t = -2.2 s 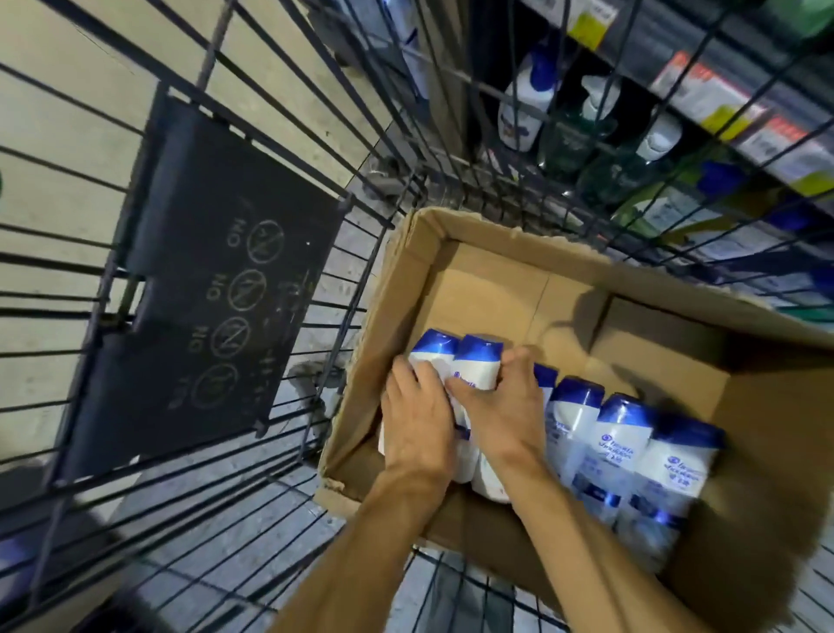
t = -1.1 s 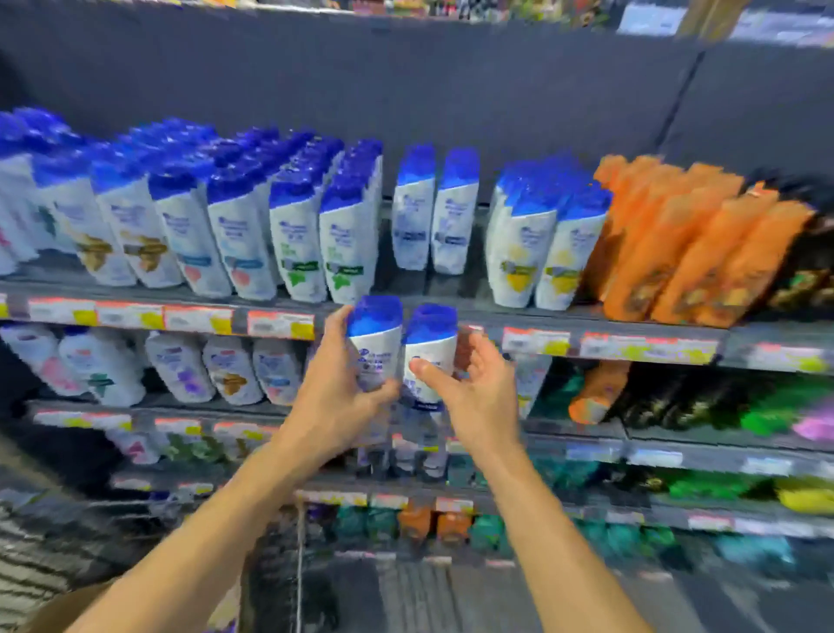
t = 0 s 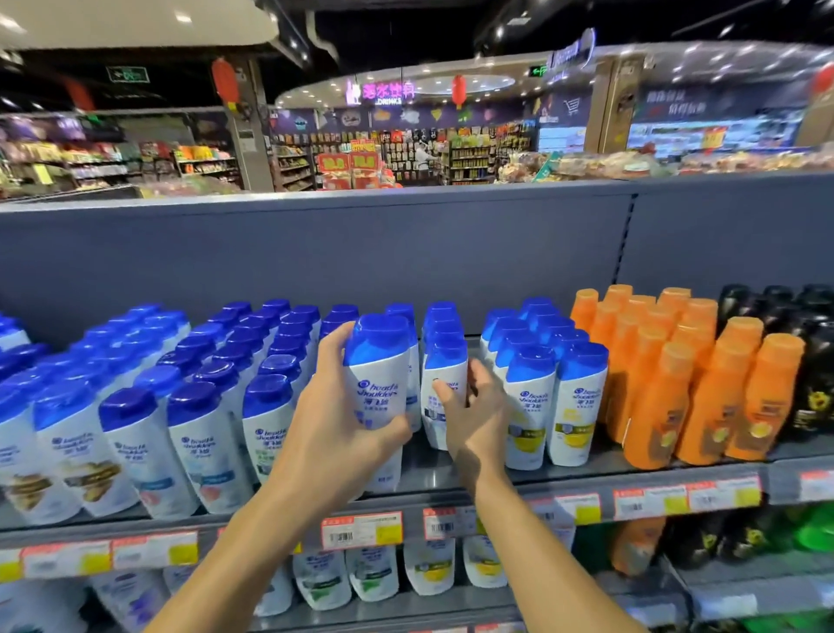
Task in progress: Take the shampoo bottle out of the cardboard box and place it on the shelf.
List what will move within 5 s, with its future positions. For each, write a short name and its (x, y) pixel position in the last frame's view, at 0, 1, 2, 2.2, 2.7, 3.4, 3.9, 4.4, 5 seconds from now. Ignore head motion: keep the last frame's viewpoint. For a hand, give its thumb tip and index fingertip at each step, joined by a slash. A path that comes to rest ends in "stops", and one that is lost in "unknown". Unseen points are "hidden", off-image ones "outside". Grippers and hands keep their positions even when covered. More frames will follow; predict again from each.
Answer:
pair of white shampoo bottles with blue caps: (379, 398) (412, 370) (410, 394) (409, 395) (423, 381) stops
left hand: (409, 417)/(373, 325) (439, 382)/(421, 298) (407, 376)/(396, 357) (405, 369)/(396, 351) (428, 436)/(420, 400) outside outside outside outside
right hand: (436, 376)/(455, 355) (446, 500)/(474, 484) (455, 514)/(476, 484) (459, 513)/(478, 486) (450, 508)/(467, 460) outside outside outside outside

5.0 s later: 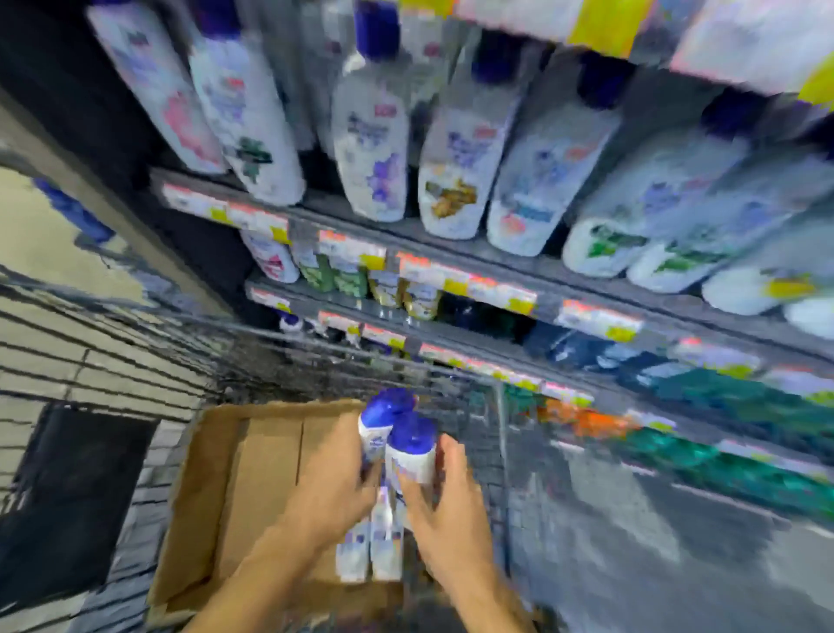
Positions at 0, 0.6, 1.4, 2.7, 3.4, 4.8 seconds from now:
white shampoo bottle with dark blue cap: (380, 433) hidden hidden hidden hidden outside
white shampoo bottle with dark blue cap: (412, 463) hidden outside outside outside outside

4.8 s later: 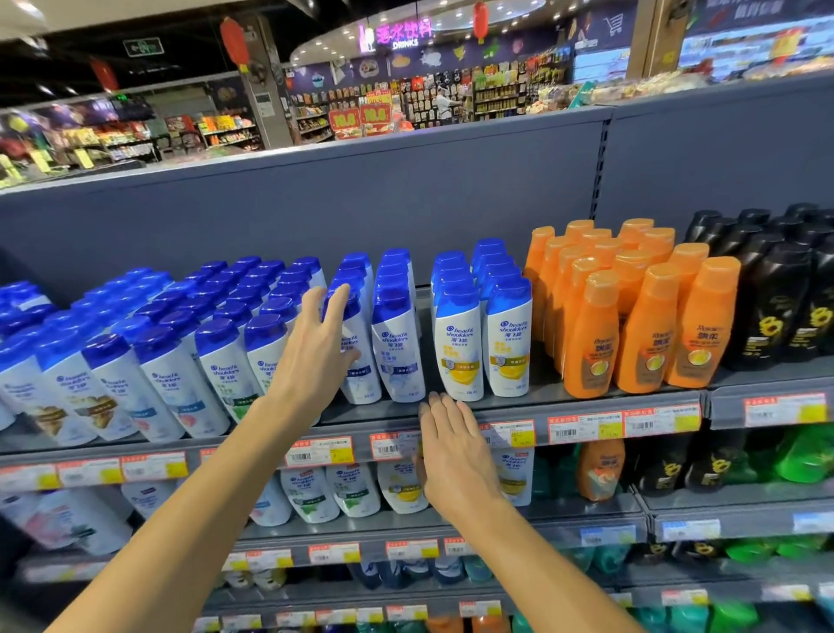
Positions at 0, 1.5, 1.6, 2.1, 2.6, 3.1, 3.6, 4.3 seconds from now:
white shampoo bottle with dark blue cap: (354, 346) hidden hidden hidden (353, 323) stops
white shampoo bottle with blue cap: hidden outside outside outside (185, 620) (344, 456) (309, 388) (313, 370)
white shampoo bottle with blue cap: hidden outside outside outside (225, 624) (408, 468) (393, 362) (391, 357)
left hand: (353, 355)/(344, 294) outside outside outside outside/(168, 614) (364, 486)/(329, 428) (332, 408)/(280, 350) (336, 389)/(287, 336)

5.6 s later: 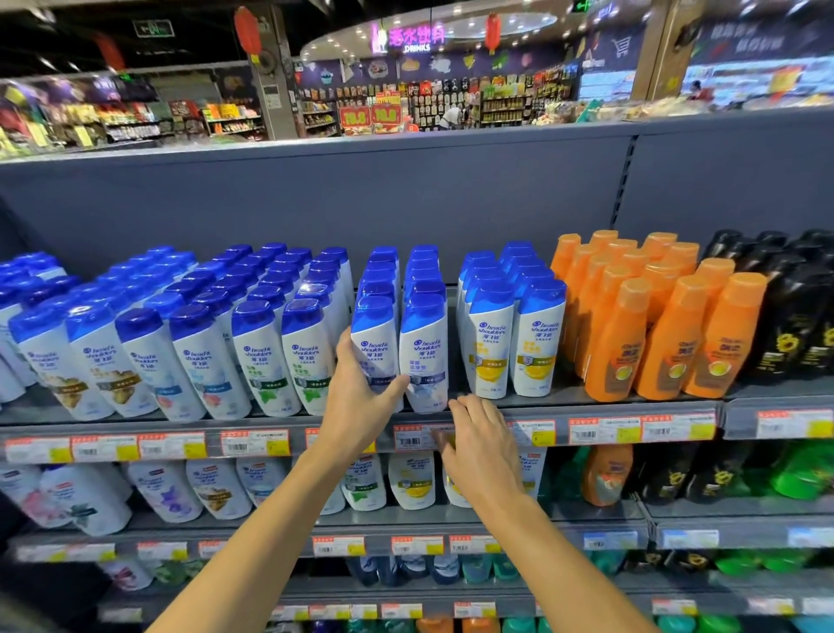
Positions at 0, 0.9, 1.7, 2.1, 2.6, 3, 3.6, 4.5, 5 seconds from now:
left hand: (407, 375)/(369, 331) (347, 236)/(358, 242) (389, 285)/(363, 270) (398, 258)/(365, 259) (393, 282)/(373, 268) (383, 251)/(358, 260) (395, 270)/(378, 263) (396, 256)/(380, 256) (401, 256)/(382, 261)
right hand: (437, 443)/(455, 410) (437, 230)/(437, 267) (403, 278)/(435, 276) (402, 260)/(439, 263) (417, 273)/(433, 269) (423, 242)/(443, 247) (402, 269)/(435, 265) (411, 259)/(428, 255) (410, 257)/(434, 256)

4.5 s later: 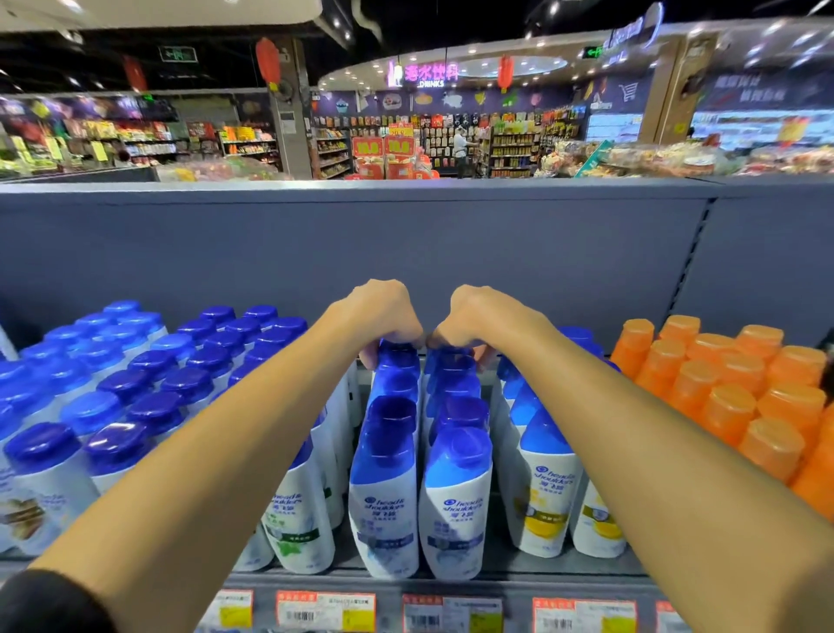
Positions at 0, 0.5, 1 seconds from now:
right hand: (436, 347)/(458, 344) (434, 344)/(466, 345) (444, 332)/(462, 332)

